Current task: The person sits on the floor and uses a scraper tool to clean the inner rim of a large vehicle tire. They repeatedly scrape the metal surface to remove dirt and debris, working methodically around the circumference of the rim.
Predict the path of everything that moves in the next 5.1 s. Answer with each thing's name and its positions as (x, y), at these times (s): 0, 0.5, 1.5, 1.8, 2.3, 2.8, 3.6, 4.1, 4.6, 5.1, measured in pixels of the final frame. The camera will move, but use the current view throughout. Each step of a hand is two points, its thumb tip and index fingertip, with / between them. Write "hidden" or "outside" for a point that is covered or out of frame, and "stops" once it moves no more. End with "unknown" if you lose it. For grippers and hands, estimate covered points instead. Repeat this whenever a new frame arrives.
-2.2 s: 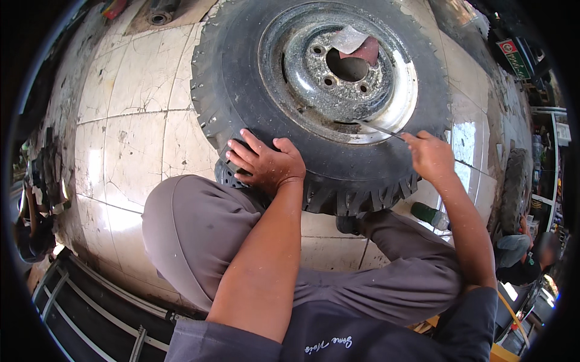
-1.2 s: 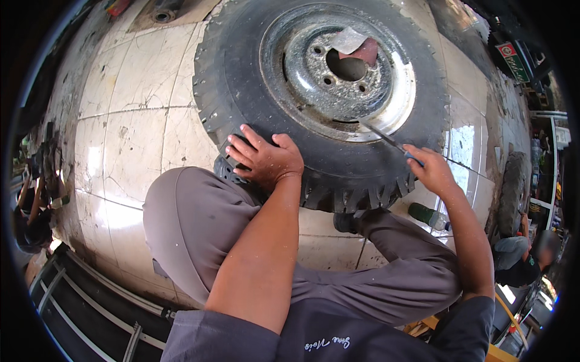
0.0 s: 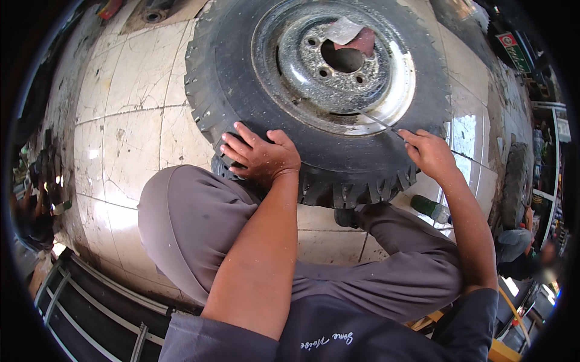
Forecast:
metal scraper with blue handle: (396, 132) (407, 135) (392, 121) (382, 120) (387, 121) (390, 131) (387, 129) (387, 131) (383, 131) (379, 129)
right hand: (411, 146)/(402, 133) (420, 149)/(422, 142) (410, 130)/(402, 123) (402, 130)/(394, 123) (406, 128)/(397, 118) (408, 149)/(400, 131) (403, 147)/(393, 129) (408, 147)/(397, 131) (402, 150)/(392, 132) (401, 146)/(390, 129)

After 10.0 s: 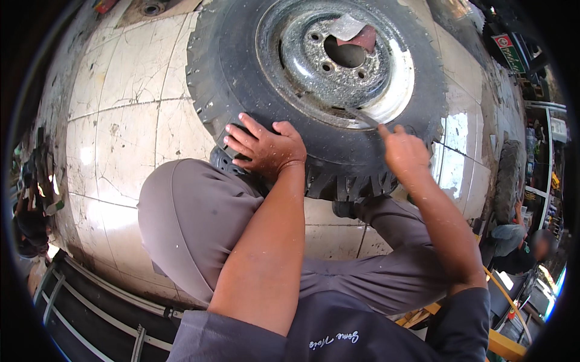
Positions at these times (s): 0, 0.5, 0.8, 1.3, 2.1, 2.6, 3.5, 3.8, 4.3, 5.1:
metal scraper with blue handle: (376, 125) (374, 126) (366, 123) (363, 125) (408, 151) (412, 150) (395, 139) (394, 129) (395, 144) (386, 136)
left hand: (273, 128)/(238, 117) (274, 126)/(239, 116) (273, 125)/(238, 116) (273, 129)/(238, 119) (270, 124)/(236, 114) (274, 121)/(234, 111) (289, 127)/(234, 111) (301, 145)/(236, 112) unknown
right hand: (393, 145)/(384, 128) (391, 141)/(385, 127) (382, 139)/(377, 125) (383, 139)/(377, 128) (418, 173)/(417, 153) (421, 168)/(419, 155) (401, 159)/(398, 150) (405, 149)/(403, 137) (409, 157)/(404, 142) (397, 155)/(392, 144)

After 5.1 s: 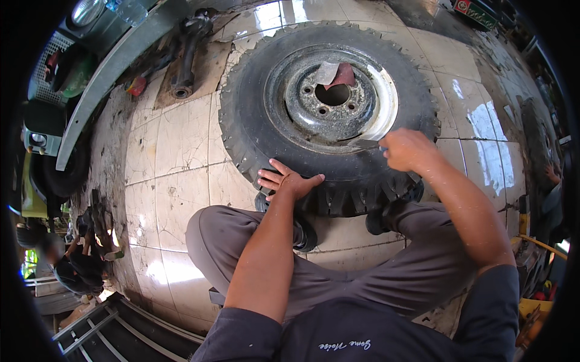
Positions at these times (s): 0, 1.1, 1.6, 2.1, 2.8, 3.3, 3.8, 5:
metal scraper with blue handle: (378, 145) (385, 156) (390, 157) (388, 145) (381, 143) (377, 142) (381, 137) (370, 139)
right hand: (391, 156)/(387, 149) (396, 171)/(396, 169) (404, 167)/(401, 160) (383, 143)/(387, 141) (376, 142)/(375, 139) (370, 141)/(371, 141) (372, 133)/(375, 138) (362, 132)/(369, 137)

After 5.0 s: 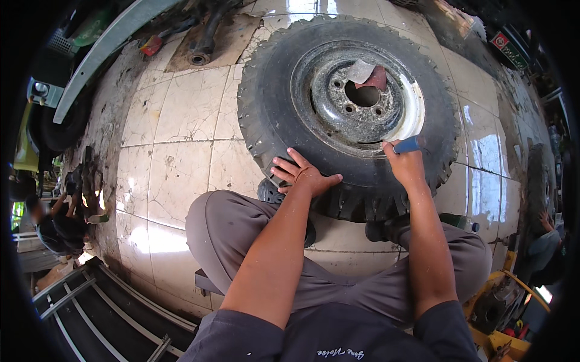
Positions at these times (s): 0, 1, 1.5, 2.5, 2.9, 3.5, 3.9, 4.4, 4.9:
metal scraper with blue handle: (393, 148) (395, 151) (392, 147) (401, 147) (395, 148) (399, 147) (399, 151) (405, 151) (403, 160)
right hand: (387, 140)/(392, 146) (388, 144)/(392, 150) (384, 141)/(389, 149) (393, 140)/(396, 147) (388, 141)/(393, 148) (391, 142)/(395, 146) (390, 144)/(393, 149) (396, 143)/(398, 147) (395, 149)/(396, 153)

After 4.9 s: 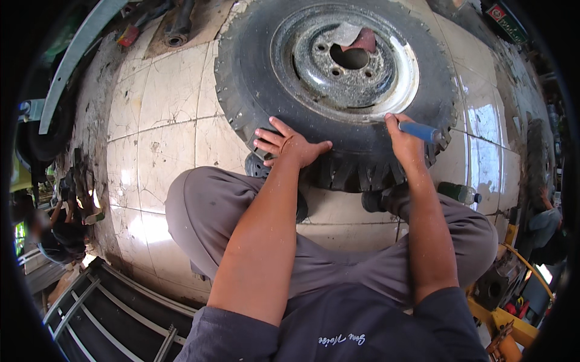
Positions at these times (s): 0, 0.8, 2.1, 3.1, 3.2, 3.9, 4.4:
metal scraper with blue handle: (398, 126) (399, 123) (419, 128) (398, 97) (391, 102) (395, 96) (397, 105)
right hand: (389, 114)/(391, 119) (391, 111)/(392, 115) (410, 124)/(409, 122) (388, 95)/(390, 99) (385, 99)/(388, 102) (387, 94)/(389, 99) (390, 101)/(392, 104)

